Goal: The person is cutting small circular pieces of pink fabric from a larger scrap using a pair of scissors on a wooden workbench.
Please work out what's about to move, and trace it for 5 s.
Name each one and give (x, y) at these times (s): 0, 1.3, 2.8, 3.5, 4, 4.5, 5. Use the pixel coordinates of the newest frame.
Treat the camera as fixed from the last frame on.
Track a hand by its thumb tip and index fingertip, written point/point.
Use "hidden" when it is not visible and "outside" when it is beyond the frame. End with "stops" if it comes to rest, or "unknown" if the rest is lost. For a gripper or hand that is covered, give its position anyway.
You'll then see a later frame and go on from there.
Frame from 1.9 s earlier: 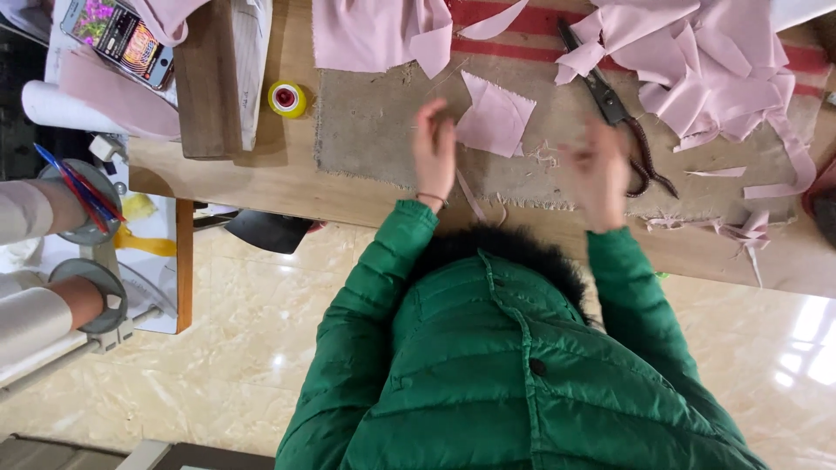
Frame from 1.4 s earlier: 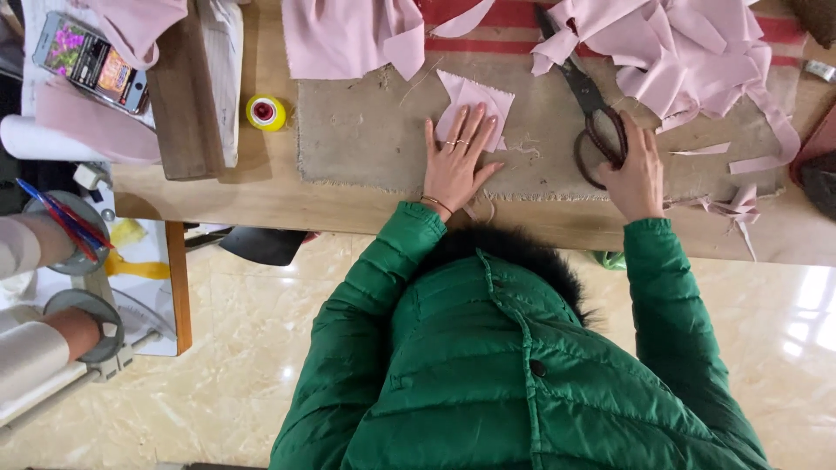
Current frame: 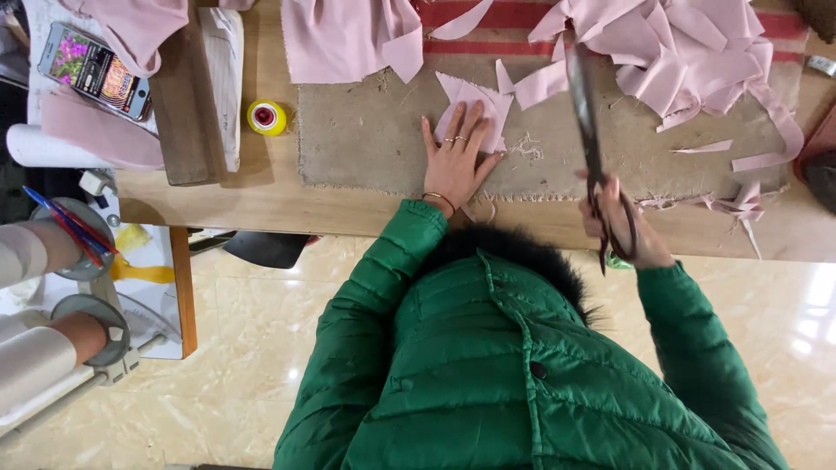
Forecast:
large black tailor's scissors: (593, 163) (544, 194) (566, 173) (578, 151) (585, 127) (592, 111) (588, 86)
left hand: (504, 153)/(490, 118) (498, 151)/(486, 117) (502, 150)/(489, 113) (504, 147)/(492, 110) (504, 148)/(493, 109) (502, 146)/(494, 108) (504, 145)/(483, 102)
right hand: (613, 177)/(575, 175) (551, 201)/(534, 202) (568, 175)/(578, 196) (586, 164)/(586, 177) (597, 134)/(588, 151) (606, 122)/(610, 137) (606, 91)/(595, 115)

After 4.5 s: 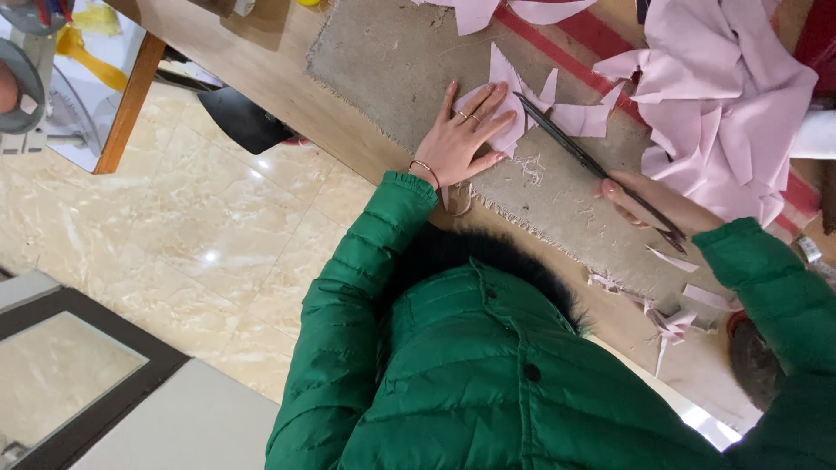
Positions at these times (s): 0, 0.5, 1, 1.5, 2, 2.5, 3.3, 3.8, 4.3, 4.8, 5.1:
large black tailor's scissors: (598, 171) (609, 146) (618, 134) (626, 141) (622, 124) (626, 81) (622, 68) (629, 70) (660, 152) (625, 181) (645, 176)
left hand: (504, 153)/(517, 111) (506, 154)/(511, 99) (506, 154)/(511, 101) (507, 161)/(505, 98) (506, 177)/(498, 121) (506, 172)/(497, 119) (507, 171)/(499, 117) (508, 172)/(500, 118) (501, 168)/(492, 119) (496, 167)/(493, 128) (498, 169)/(497, 145)
right hand: (603, 187)/(598, 203) (620, 159)/(598, 176) (618, 149)/(625, 170) (636, 153)/(615, 173) (639, 142)/(631, 152) (641, 97)/(616, 106) (637, 87)/(639, 98) (644, 90)/(640, 90) (758, 152)/(708, 148) (651, 192)/(606, 194) (667, 185)/(619, 187)

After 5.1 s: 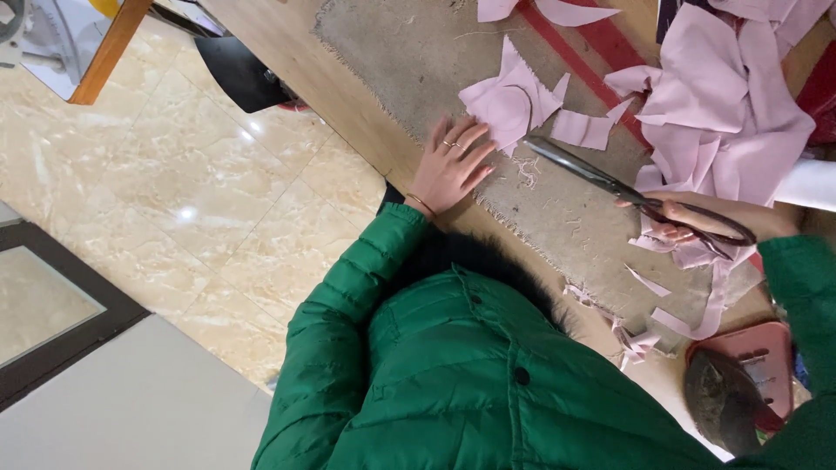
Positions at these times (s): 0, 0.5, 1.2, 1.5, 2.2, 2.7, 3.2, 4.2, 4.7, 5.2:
large black tailor's scissors: (634, 197) (627, 204) (495, 241) (450, 227) (461, 221) (458, 217) (457, 217) (445, 207) (438, 198) (422, 182)
left hand: (493, 166)/(495, 143) (473, 139)/(478, 126) (450, 123)/(465, 108) (447, 118)/(465, 109) (445, 118)/(459, 112) (446, 115)/(459, 110) (445, 114)/(459, 108) (445, 114)/(457, 107) (442, 112)/(455, 106) (444, 90)/(463, 90)
right hand: (653, 208)/(606, 204) (662, 215)/(609, 216) (539, 252)/(490, 296) (478, 244)/(435, 278) (459, 235)/(450, 248) (454, 229)/(441, 253) (454, 227)/(444, 253) (440, 214)/(424, 238) (431, 206)/(412, 232) (415, 189)/(387, 208)

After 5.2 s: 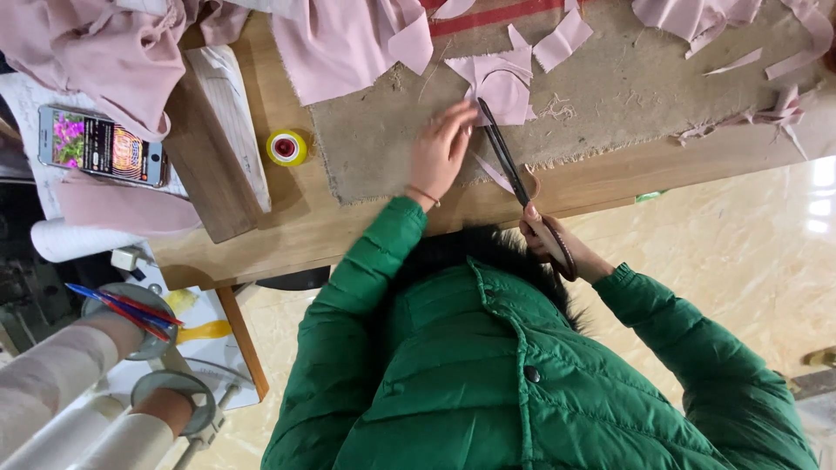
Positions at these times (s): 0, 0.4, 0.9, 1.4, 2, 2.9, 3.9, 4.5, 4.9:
large black tailor's scissors: (521, 193) (513, 196) (503, 194) (492, 192) (484, 192) (469, 185) (475, 185) (538, 183) (598, 152)
jagged pink fabric offcut: hidden hidden hidden hidden hidden (492, 62) (490, 63) (498, 32) (566, 0)
left hand: (466, 126)/(479, 111) (447, 92)/(480, 81) (451, 88)/(475, 78) (452, 89)/(475, 81) (454, 88)/(475, 80) (451, 91)/(475, 79) (471, 115)/(474, 80) (487, 28)/(483, 32) (562, 18)/outside
right hand: (526, 203)/(519, 234) (515, 207)/(521, 239) (505, 209)/(511, 239) (492, 202)/(493, 235) (487, 201)/(481, 238) (472, 191)/(456, 224) (479, 197)/(462, 232) (540, 204)/(523, 226) (600, 172)/(586, 195)

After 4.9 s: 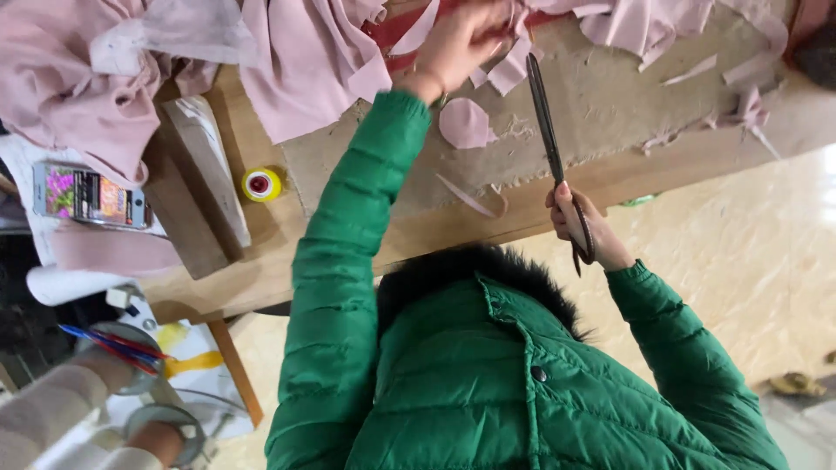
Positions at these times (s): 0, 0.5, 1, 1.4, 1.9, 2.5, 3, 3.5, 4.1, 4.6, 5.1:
large black tailor's scissors: (555, 166) (565, 145) (565, 145) (531, 163) (527, 205) (482, 209) (471, 207) (477, 204) (485, 200) (496, 190) (502, 179)
small pink fabric piece: (465, 124) (467, 126) (429, 104) (426, 128) stops
jagged pink fabric offcut: (517, 23) (507, 4) (507, 4) (507, 4) (507, 4) hidden hidden hidden hidden hidden hidden
left hand: (509, 42)/(514, 7) (450, 109)/(449, 105) (424, 107)/(412, 111) (432, 142)/(418, 148) (460, 175)/(428, 135) stops
right hand: (558, 185)/(549, 208) (574, 169)/(567, 191) (574, 162)/(563, 183) (542, 177)/(538, 197) (546, 213)/(521, 222) (499, 225)/(475, 230) (477, 224)/(465, 231) (484, 218)/(474, 231) (492, 207)/(486, 223) (503, 200)/(503, 212) (514, 186)/(517, 201)

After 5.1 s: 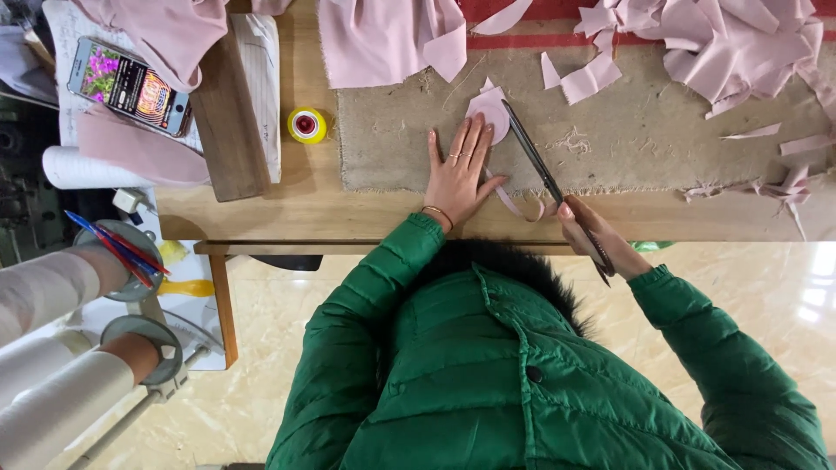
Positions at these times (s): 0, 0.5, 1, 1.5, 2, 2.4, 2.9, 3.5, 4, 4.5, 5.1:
large black tailor's scissors: (554, 191) (566, 185) (583, 173) (587, 162) (600, 156) (598, 143) (609, 132) (608, 107) (612, 104) (617, 98) (603, 71)
left hand: (508, 178)/(491, 126) (510, 180)/(493, 127) (517, 170)/(495, 126) (518, 161)/(498, 120) (521, 161)/(500, 118) (519, 161)/(503, 118) (521, 160)/(505, 115) (522, 159)/(507, 114) (523, 157)/(509, 113) (525, 157)/(512, 110) (530, 147)/(506, 111)
right hand: (564, 201)/(561, 216) (571, 194)/(576, 211) (592, 176)/(596, 198) (595, 169)/(609, 188) (607, 156)/(621, 178) (603, 149)/(622, 166) (609, 141)/(629, 153) (623, 118)/(627, 132) (619, 113)/(630, 125) (632, 102)/(636, 119) (621, 77)/(614, 94)

